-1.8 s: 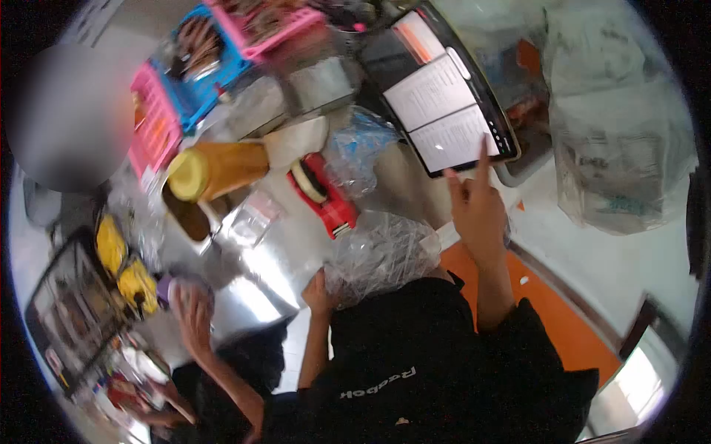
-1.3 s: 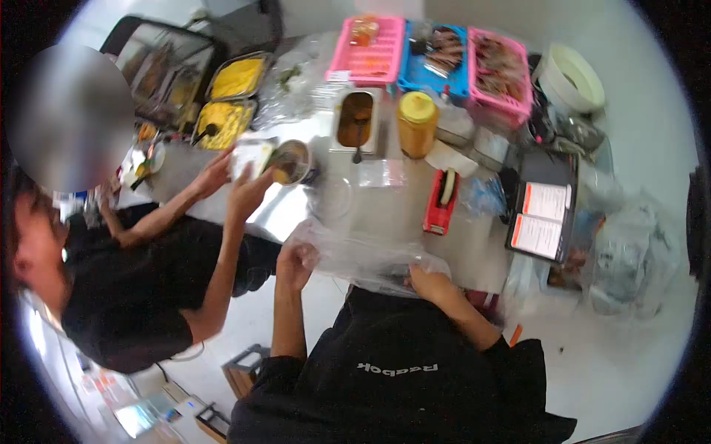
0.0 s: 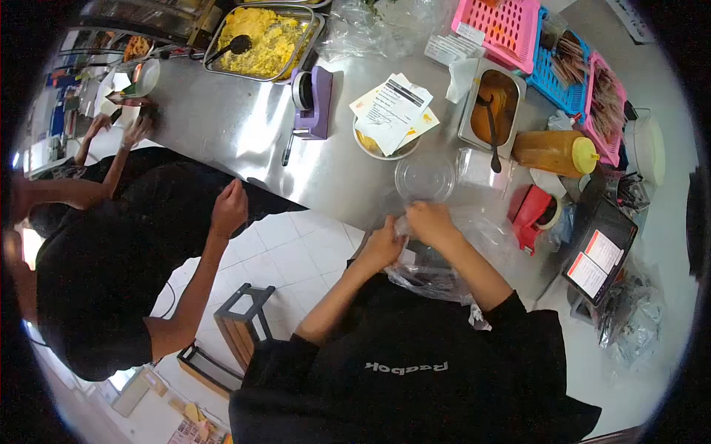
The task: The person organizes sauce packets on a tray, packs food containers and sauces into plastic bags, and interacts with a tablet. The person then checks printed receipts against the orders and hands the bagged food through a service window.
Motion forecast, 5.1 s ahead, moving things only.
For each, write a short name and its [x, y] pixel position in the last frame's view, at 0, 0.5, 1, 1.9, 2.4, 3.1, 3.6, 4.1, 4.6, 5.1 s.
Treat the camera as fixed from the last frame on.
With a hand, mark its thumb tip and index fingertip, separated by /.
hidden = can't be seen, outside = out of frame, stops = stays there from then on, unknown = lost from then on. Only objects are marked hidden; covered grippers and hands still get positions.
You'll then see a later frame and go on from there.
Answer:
large clear plastic bag: [455, 253] [443, 232] [502, 242] stops
bundle of thin translucent plastic: hidden hidden [573, 151] [592, 158] [596, 152] [601, 154] [610, 157] [607, 156] [613, 159] [581, 138]
small thin translucent plastic piece: hidden hidden hidden hidden hidden hidden hidden [619, 184] [620, 188] [653, 219]
left hand: [403, 235]/[395, 223] [384, 212]/[383, 203] [431, 211]/[400, 184] [583, 226]/[584, 203] [594, 174]/[594, 162] [601, 173]/[604, 161] [610, 183]/[615, 169] [608, 174]/[607, 159] [602, 161]/[602, 160] [581, 168]/[579, 155]
right hand: [414, 217]/[409, 208] [449, 273]/[452, 268] [575, 153]/[577, 149] [604, 167]/[608, 168] [604, 175]/[610, 163] [604, 179]/[612, 167] [612, 177]/[615, 174] [615, 181]/[615, 177] [619, 196]/[617, 189] [645, 238]/[651, 223]

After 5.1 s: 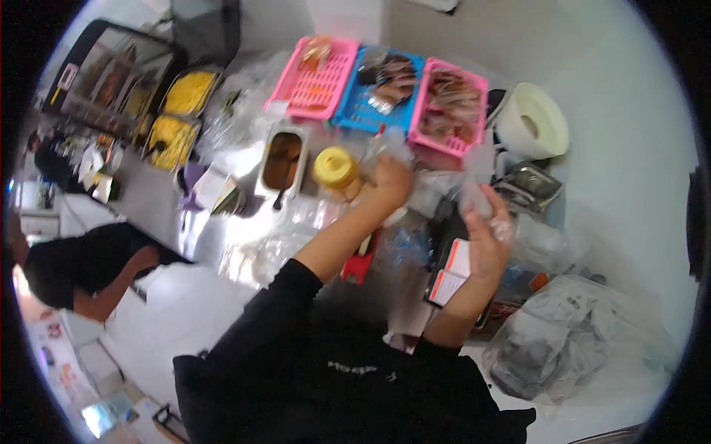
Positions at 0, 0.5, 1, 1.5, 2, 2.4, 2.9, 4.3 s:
large clear plastic bag: [261, 258] [278, 274] [243, 272] [243, 272] [243, 272] [243, 272] [264, 295] [243, 301]
round food container topped with order papers: [219, 192] [219, 192] [219, 192] [213, 196] [206, 271] [265, 277] [261, 283] [236, 298]
small thin translucent plastic piece: [480, 183] [256, 281] hidden hidden hidden hidden hidden hidden
left hand: [403, 180]/[400, 169] [248, 264]/[229, 254] [203, 228]/[199, 221] [193, 179]/[211, 180] [186, 260]/[203, 244] [255, 268]/[260, 254] [232, 276]/[225, 268] [195, 280]/[190, 261]
right hand: [472, 213]/[484, 190] [263, 284]/[257, 277] [195, 237]/[208, 225] [208, 193]/[233, 194] [206, 275]/[236, 259] [265, 278]/[295, 265] [274, 273]/[299, 255] [260, 301]/[258, 263]

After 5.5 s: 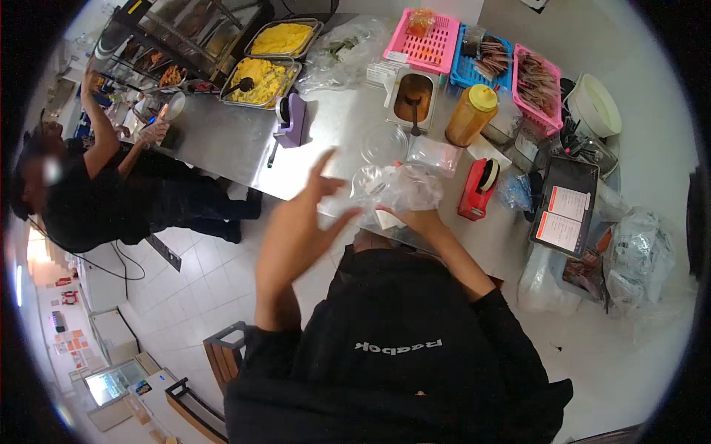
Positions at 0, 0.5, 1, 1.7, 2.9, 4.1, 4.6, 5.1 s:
large clear plastic bag: [394, 191] [391, 181] [390, 178] [389, 176] [409, 178] [403, 181] [398, 175] [411, 168]
left hand: [360, 222]/[334, 155] [400, 222]/[406, 217] [410, 207]/[414, 178] [402, 180]/[410, 168] [403, 181]/[401, 190] [395, 187]/[396, 176] [404, 177]/[396, 172] [420, 189]/[420, 184]
right hand: [378, 210]/[393, 169] [363, 211]/[374, 175] [381, 188]/[382, 164] [434, 231]/[444, 197] [529, 140]/[528, 141] [414, 189]/[412, 180] [414, 189]/[412, 185] [429, 182]/[427, 179]

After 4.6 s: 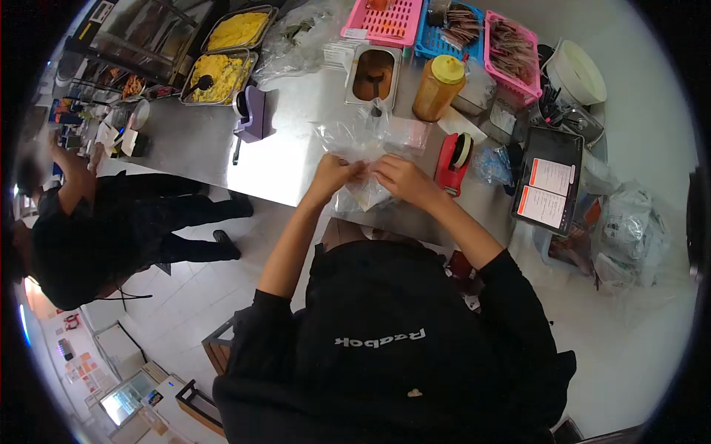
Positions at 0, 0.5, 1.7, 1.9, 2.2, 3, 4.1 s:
large clear plastic bag: [358, 164] [371, 155] [379, 158] [383, 150] [382, 167] [363, 173] [388, 180]
white twist tie: [367, 168] [386, 167] [385, 171] [386, 169] hidden hidden hidden
left hand: [367, 164]/[358, 158] [385, 176]/[383, 170] [383, 178]/[389, 165] [383, 179]/[384, 167] [379, 181]/[376, 171] [382, 209]/[362, 173] [381, 216]/[381, 171]
right hand: [378, 176]/[376, 172] [396, 166]/[393, 163] [393, 178]/[391, 173] [394, 173]/[391, 169] [408, 184]/[411, 177] [436, 203]/[430, 205] [497, 182]/[513, 175]

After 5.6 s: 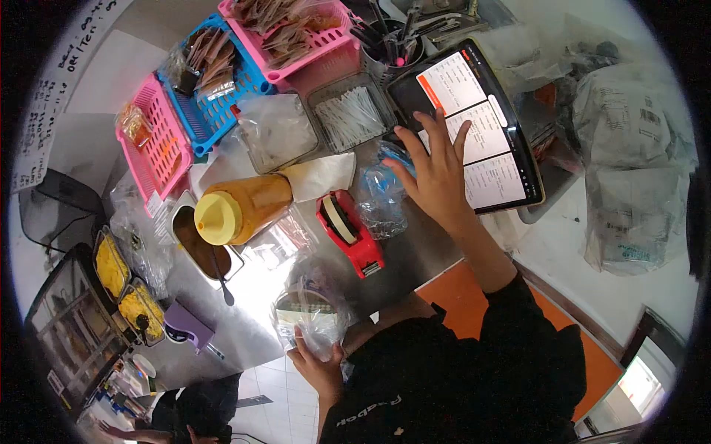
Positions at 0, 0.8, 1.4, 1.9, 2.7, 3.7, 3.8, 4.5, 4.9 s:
large clear plastic bag: [311, 313] [327, 370] outside outside outside [487, 431] [485, 430] stops
round food container topped with order papers: [308, 313] [330, 370] outside outside outside [487, 433] stops
left hand: [337, 343]/[294, 329] [330, 384]/[322, 379] outside outside/[490, 442] outside outside/[490, 440] [473, 443]/[489, 440] [474, 442]/[485, 438] [473, 441]/[479, 439]
right hand: [388, 164]/[399, 129] [409, 371]/[435, 359] outside outside outside [502, 441]/outside [503, 439]/[512, 443] [495, 430]/[510, 435] [493, 431]/[504, 429]

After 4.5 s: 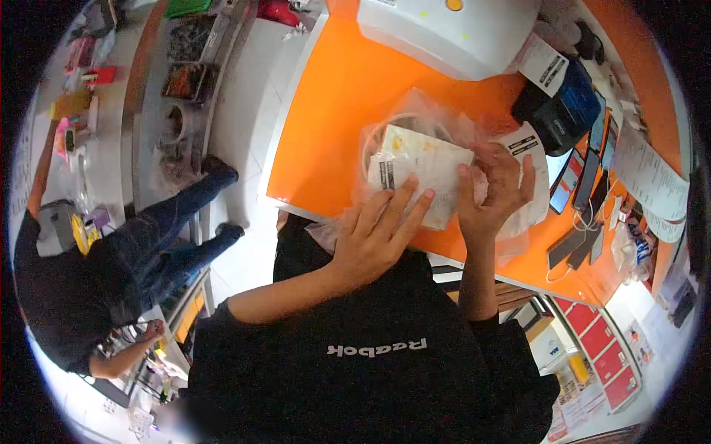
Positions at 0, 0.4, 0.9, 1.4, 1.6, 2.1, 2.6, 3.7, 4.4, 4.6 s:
large clear plastic bag: [413, 172] [411, 170] [402, 169] [410, 160] [406, 164] [417, 197] [411, 188] stops
round food container topped with order papers: [418, 172] [417, 170] [416, 162] [417, 158] [411, 159] [427, 185] [417, 177] stops
long printed receipt: [651, 178] [651, 178] [651, 178] [651, 178] [651, 178] [651, 178] [651, 178] [651, 178] hidden [675, 143]
left hand: [406, 224]/[425, 193] [380, 215]/[380, 191] [383, 163]/[378, 148] [392, 154]/[388, 138] [396, 193]/[404, 163] [511, 206]/[516, 182] [593, 184]/[599, 169] [641, 208]/[644, 193] unknown
right hand: [464, 166]/[524, 150] [447, 161]/[478, 137] [415, 181]/[495, 130] [420, 179]/[504, 137] [426, 185]/[515, 144] [551, 217]/[601, 234] [570, 252]/[590, 274] [634, 247]/[647, 272] unknown

